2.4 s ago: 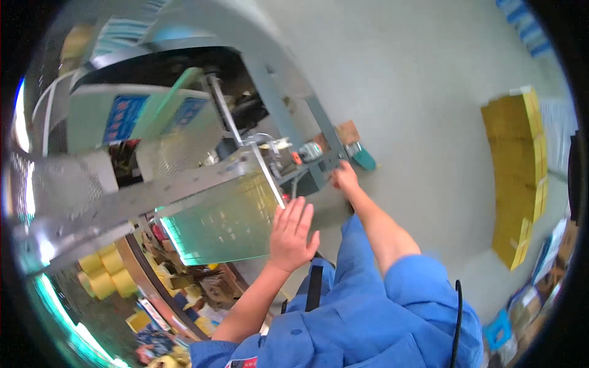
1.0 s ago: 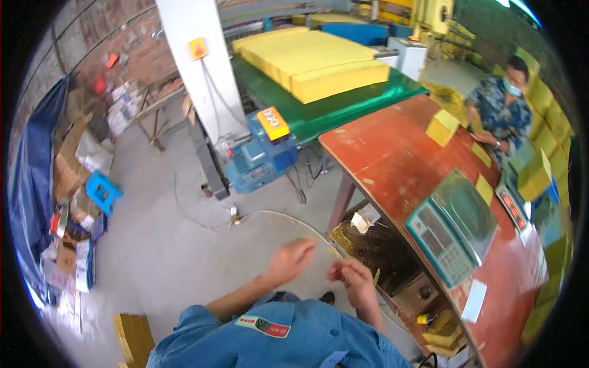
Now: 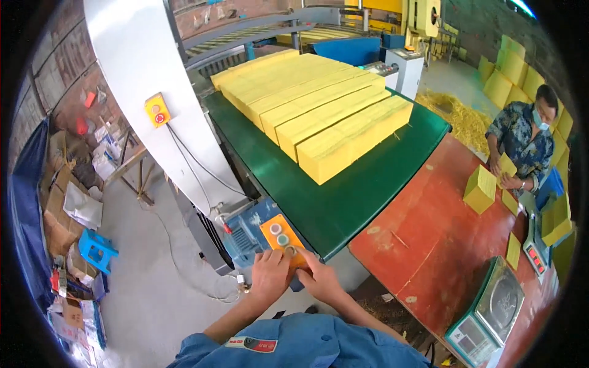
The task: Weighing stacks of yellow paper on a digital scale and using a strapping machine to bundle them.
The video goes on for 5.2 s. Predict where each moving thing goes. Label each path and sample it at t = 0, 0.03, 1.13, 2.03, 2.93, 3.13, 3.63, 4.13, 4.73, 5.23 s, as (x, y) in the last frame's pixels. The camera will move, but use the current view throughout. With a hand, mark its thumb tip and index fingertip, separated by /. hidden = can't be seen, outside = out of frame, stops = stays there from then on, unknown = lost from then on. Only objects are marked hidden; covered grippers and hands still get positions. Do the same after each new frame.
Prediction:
thick stack of yellow paper: hidden hidden hidden (418, 240) (418, 240) (418, 240) (418, 240) (418, 240) (406, 290) (380, 290)
left hand: (290, 269)/(289, 249) (290, 269)/(290, 249) (284, 257)/(286, 245) (287, 256)/(287, 243) (285, 256)/(285, 241) (279, 256)/(280, 238) (279, 255)/(281, 238) (429, 269)/(439, 249) (434, 284)/(444, 263) (401, 296)/(406, 269)
right hand: (299, 273)/(300, 248) (298, 273)/(299, 248) (302, 274)/(300, 250) (293, 265)/(293, 240) (394, 235)/(413, 213) (399, 242)/(417, 219) (409, 254)/(428, 232) (433, 297)/(444, 287) (440, 298)/(446, 288) (387, 322)/(385, 306)

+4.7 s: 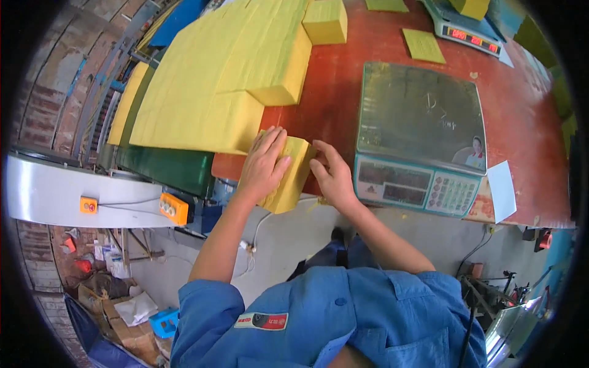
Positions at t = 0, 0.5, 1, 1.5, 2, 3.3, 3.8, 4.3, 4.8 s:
thick stack of yellow paper: (288, 174) (270, 189) (393, 125) (433, 105) (437, 122) stops
thick stack of yellow paper: (279, 81) (279, 81) (279, 81) (279, 81) (283, 76) (277, 179) (292, 179) (463, 64) (450, 67)
left hand: (286, 157)/(282, 131) (259, 189)/(248, 165) (374, 143)/(374, 124) (369, 122)/(366, 121) (294, 81)/(269, 62) (259, 191)/(267, 176) (264, 209)/(277, 178) (451, 41)/(430, 50) (402, 40)/(402, 44)
right hand: (315, 162)/(318, 146) (289, 214)/(282, 200) (431, 184)/(449, 142) (447, 121)/(443, 96) (393, 183)/(385, 157) (296, 195)/(318, 177) (331, 225)/(356, 165) (500, 66)/(472, 65) (498, 77)/(470, 70)

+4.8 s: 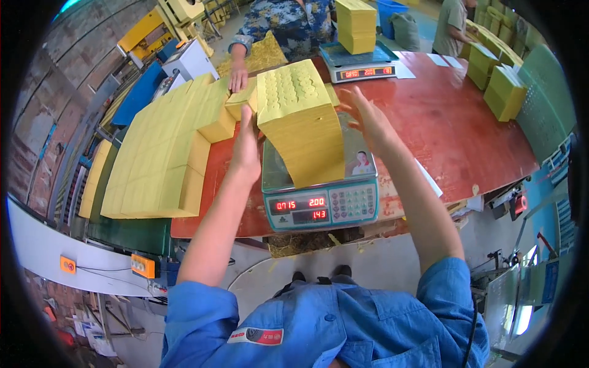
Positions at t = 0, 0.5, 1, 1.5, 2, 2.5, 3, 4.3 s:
left hand: (256, 106)/(271, 106) (267, 120)/(280, 113) (219, 187)/(247, 167) (219, 173)/(248, 158) (224, 166)/(253, 150) (234, 172)/(251, 161) (235, 119)/(244, 116) (284, 92)/(284, 93)
right hand: (344, 93)/(334, 99) (338, 116)/(325, 114) (379, 178)/(365, 160) (382, 190)/(369, 168) (375, 190)/(366, 171) (315, 224)/(300, 216) (234, 194)/(229, 192) (245, 187)/(243, 181)

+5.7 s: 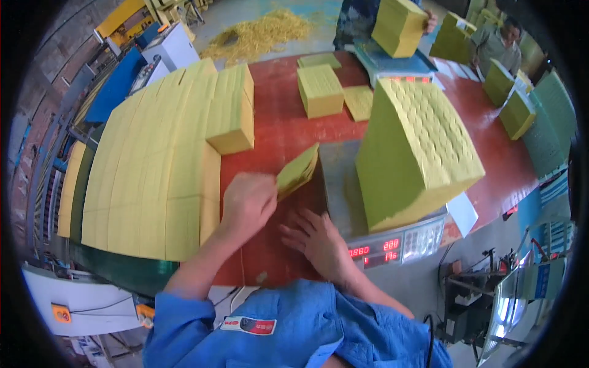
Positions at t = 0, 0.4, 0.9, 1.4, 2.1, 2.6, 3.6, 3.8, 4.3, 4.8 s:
thin bunch of yellow paper sheets: (297, 172) (282, 263) (281, 263) (287, 242) (394, 271) (441, 108) (443, 121) (447, 120) (453, 131) (453, 131)
left hand: (272, 194)/(272, 189) (262, 283)/(245, 264) (267, 261)/(266, 249) (275, 244)/(277, 231) (321, 271)/(328, 253) (394, 87)/(388, 98) (400, 104)/(393, 123) (401, 101)/(393, 124) (378, 95)/(369, 128) (385, 226)/(375, 248)
right hand: (322, 213)/(299, 208) (294, 274)/(286, 261) (305, 262)/(297, 244) (309, 250)/(303, 226) (417, 270)/(428, 232) (444, 88)/(429, 79) (437, 92)/(427, 75) (441, 93)/(431, 76) (457, 99)/(443, 83) (503, 172)/(497, 146)

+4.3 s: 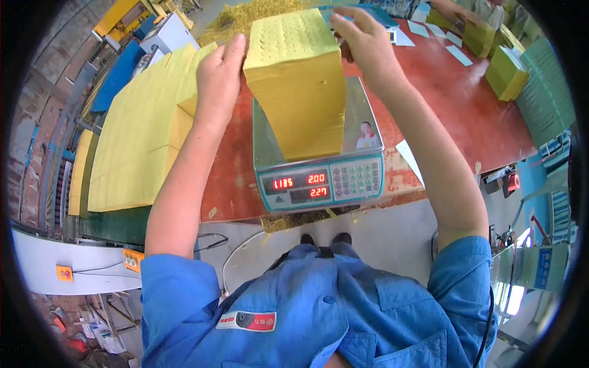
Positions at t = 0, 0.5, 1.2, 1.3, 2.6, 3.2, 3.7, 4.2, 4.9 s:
thin bunch of yellow paper sheets: (291, 39) (291, 39) (291, 39) (291, 39) (277, 18) (320, 22) (432, 67) (441, 74) (324, 11)
left hand: (238, 37)/(245, 61) (172, 93)/(195, 121) (229, 73)/(232, 70) (244, 72)/(244, 57) (260, 36)/(261, 32) (291, 65)/(277, 17) (77, 189)/(69, 86) (80, 243)/(57, 150) (264, 58)/(267, 32)
right hand: (332, 20)/(333, 15) (382, 64)/(376, 43) (373, 76)/(362, 51) (367, 78)/(357, 53) (369, 36)/(350, 30) (353, 5)/outside (485, 66)/(474, 39) (494, 81)/(484, 53) (367, 7)/outside

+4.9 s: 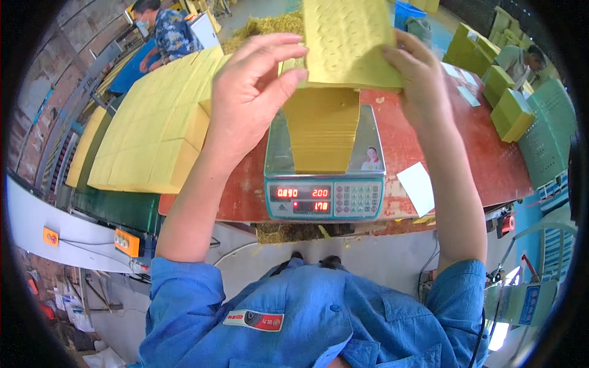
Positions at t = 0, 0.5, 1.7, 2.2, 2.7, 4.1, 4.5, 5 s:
thick stack of yellow paper: (320, 106) (320, 106) (320, 106) (320, 106) (320, 106) (319, 91) (322, 99) (322, 99)
thin bunch of yellow paper sheets: (350, 44) (326, 49) (320, 50) (328, 41) (440, 91) (422, 155) stops
left hand: (298, 75)/(303, 55) (312, 84)/(312, 69) (285, 67)/(289, 62) (296, 62)/(306, 53) (183, 126)/(189, 99) (285, 103)/(274, 78) (270, 97)/(266, 68) (208, 90)/(217, 54)
right hand: (386, 45)/(380, 31) (351, 51)/(347, 39) (364, 55)/(357, 53) (349, 35)/(342, 41) (466, 95)/(465, 75) (362, 62)/(358, 55) (361, 60)/(357, 50) (389, 78)/(382, 65)

